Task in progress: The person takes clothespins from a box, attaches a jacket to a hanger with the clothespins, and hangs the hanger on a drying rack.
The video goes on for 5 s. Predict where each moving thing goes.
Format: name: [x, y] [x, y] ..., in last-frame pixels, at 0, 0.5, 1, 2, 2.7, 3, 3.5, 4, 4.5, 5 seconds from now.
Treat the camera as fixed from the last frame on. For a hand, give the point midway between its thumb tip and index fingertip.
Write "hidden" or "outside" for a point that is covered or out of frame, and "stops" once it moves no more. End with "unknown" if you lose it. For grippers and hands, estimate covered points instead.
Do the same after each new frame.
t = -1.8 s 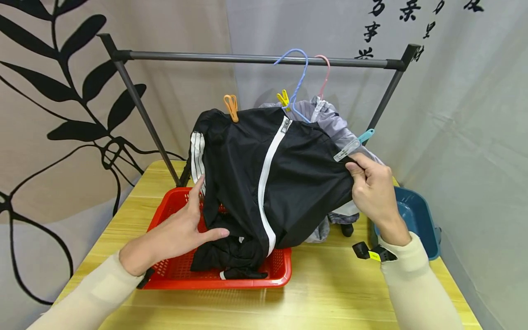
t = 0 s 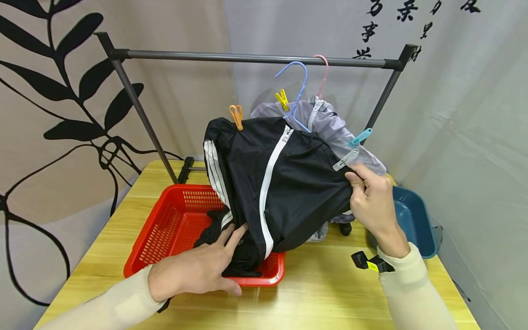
black jacket pinned on a blue hanger: [276, 185] [269, 186] [270, 186] [271, 197] [269, 200] [268, 198] [274, 189] [289, 173] [304, 169] [308, 167]
red plastic basket: [205, 237] [194, 237] stops
left hand: [243, 255] [230, 254] [230, 245] [235, 239] [230, 224] [226, 220] [224, 206] [236, 174] [272, 171] [250, 165]
right hand: [341, 173] [337, 174] [337, 174] [332, 187] [330, 191] [330, 190] [342, 183] [353, 173] [358, 166] [363, 164]

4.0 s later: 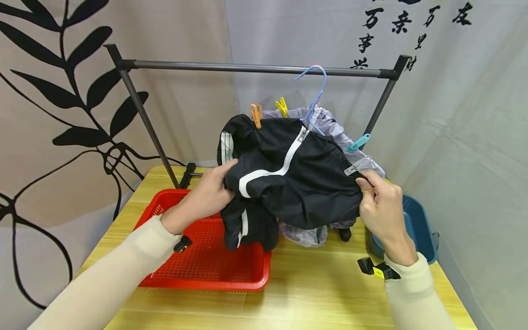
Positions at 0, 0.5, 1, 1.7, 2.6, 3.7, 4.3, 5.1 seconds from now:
black jacket pinned on a blue hanger: [289, 177] [303, 174] [308, 172] [311, 172] [308, 176] [305, 178] [304, 179] [298, 176]
left hand: [237, 178] [272, 175] [251, 170] [266, 168] [228, 172] [144, 119] [140, 111] [140, 113]
right hand: [351, 178] [356, 170] [361, 168] [362, 170] [367, 170] [365, 174] [364, 176] [356, 168]

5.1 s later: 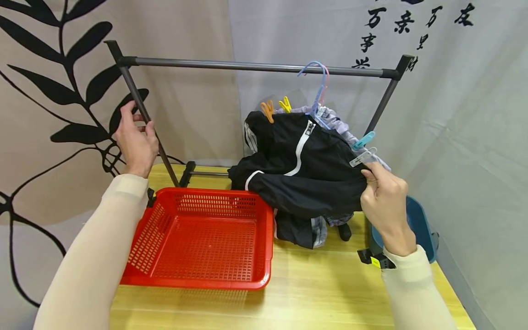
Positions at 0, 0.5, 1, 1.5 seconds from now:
black jacket pinned on a blue hanger: [300, 175] [289, 168] [279, 171] [277, 176]
right hand: [359, 168] [342, 149] [320, 148] [314, 156]

